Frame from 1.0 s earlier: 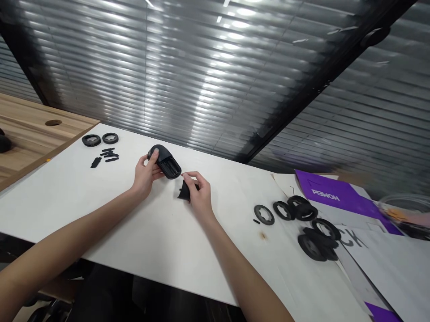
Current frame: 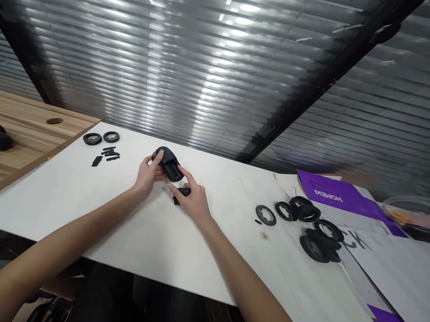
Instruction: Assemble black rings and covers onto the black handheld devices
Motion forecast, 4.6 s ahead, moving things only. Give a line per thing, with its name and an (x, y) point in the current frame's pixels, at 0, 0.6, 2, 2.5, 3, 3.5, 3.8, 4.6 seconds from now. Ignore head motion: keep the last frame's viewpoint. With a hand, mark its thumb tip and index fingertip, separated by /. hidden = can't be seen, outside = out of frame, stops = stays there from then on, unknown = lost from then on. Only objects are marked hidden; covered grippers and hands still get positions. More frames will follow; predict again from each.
black handheld device with battery compartment: (168, 163) (168, 163) (174, 166) (174, 167) (176, 169) (176, 168) (176, 169) (179, 171)
left hand: (165, 148)/(159, 157) (167, 148)/(160, 157) (172, 155)/(164, 157) (173, 155)/(166, 158) (176, 157)/(168, 157) (174, 159)/(168, 157) (177, 158)/(168, 157) (183, 163)/(173, 159)
right hand: (169, 184)/(178, 166) (175, 178)/(183, 164) (181, 171)/(180, 168) (180, 172)/(181, 169) (181, 172)/(182, 168) (181, 171)/(181, 171) (181, 173)/(182, 173) (181, 178)/(183, 171)

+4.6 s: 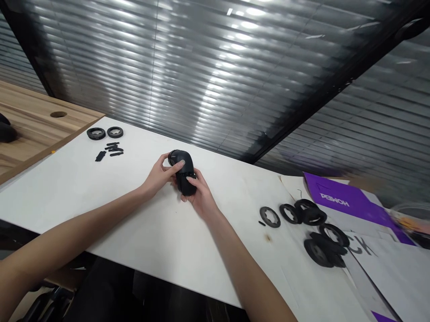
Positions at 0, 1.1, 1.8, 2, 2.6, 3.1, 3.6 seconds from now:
left hand: (187, 161)/(177, 156) (186, 160)/(178, 154) (193, 181)/(183, 153) (192, 171)/(183, 154) (193, 177)/(184, 154) (194, 173)/(183, 154) (192, 178)/(183, 152)
right hand: (185, 176)/(187, 169) (180, 177)/(187, 168) (175, 185)/(195, 157) (176, 186)/(193, 157) (181, 180)/(194, 157) (176, 189)/(193, 157) (179, 186)/(192, 157)

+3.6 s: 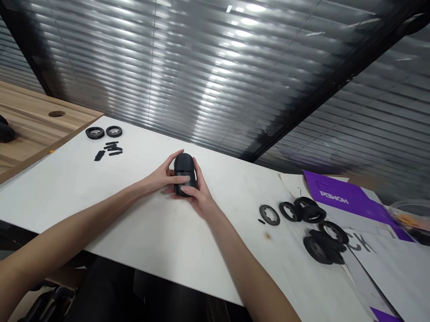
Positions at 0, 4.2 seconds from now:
left hand: (191, 176)/(182, 151) (150, 143)/(150, 139)
right hand: (178, 185)/(192, 156) (188, 206)/(189, 185)

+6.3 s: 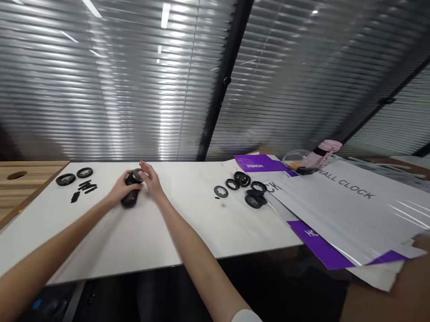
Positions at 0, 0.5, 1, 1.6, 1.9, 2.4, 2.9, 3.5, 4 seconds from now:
black handheld device: (132, 189) (150, 190) (151, 188) (151, 189) (155, 193) (156, 197) (156, 197) (160, 197) (157, 203)
black ring cap: (232, 184) (232, 184) (212, 181) (188, 178) (176, 176) (176, 174) (165, 184) (174, 184) (173, 193)
right hand: (140, 170)/(139, 162) (149, 167)/(146, 170) (213, 173)/(215, 177) unknown

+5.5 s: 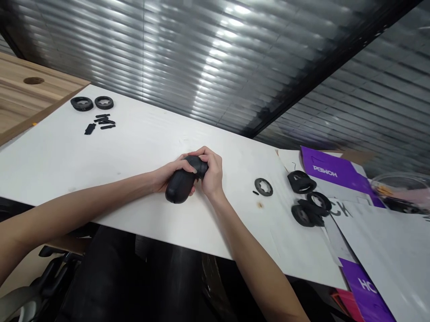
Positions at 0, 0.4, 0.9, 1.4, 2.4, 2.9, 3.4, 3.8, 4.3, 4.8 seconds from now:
black handheld device: (183, 179) (182, 180) (183, 179) (185, 174) (182, 178) (178, 176) (184, 177) (175, 158) (179, 149) (181, 145)
black ring cap: (204, 169) (201, 170) (201, 169) (207, 166) (201, 168) (196, 166) (202, 164) (197, 149) (201, 144) (204, 144)
left hand: (195, 169)/(195, 161) (194, 170)/(195, 170) (195, 168)/(195, 173) (196, 164)/(197, 166) (194, 166)/(194, 172) (192, 163)/(193, 171) (199, 156)/(200, 165) (192, 145)/(187, 135) (183, 131)/(189, 148) (177, 131)/(184, 148)
right hand: (200, 155)/(191, 159) (200, 158)/(194, 162) (199, 161)/(191, 160) (203, 157)/(192, 148) (198, 159)/(187, 159) (197, 159)/(189, 160) (203, 154)/(193, 154) (194, 147)/(189, 149) (198, 147)/(196, 139) (205, 141)/(199, 139)

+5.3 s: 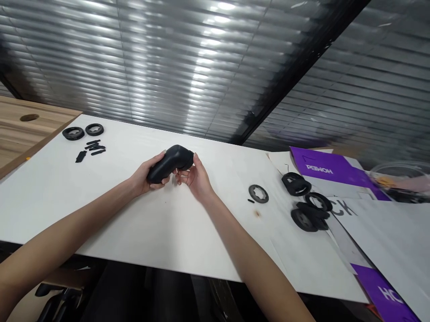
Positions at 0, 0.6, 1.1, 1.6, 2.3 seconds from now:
black ring cap: (190, 160) (190, 158) (185, 153) (189, 160) (184, 156)
left hand: (168, 149)/(173, 168) (163, 150)/(173, 162) (161, 150)/(172, 160) (180, 162)/(177, 176) (165, 157)/(177, 182)
right hand: (195, 150)/(183, 159) (188, 157)/(185, 155) (190, 153)/(186, 150) (189, 153)/(188, 152) (185, 158)/(182, 148)

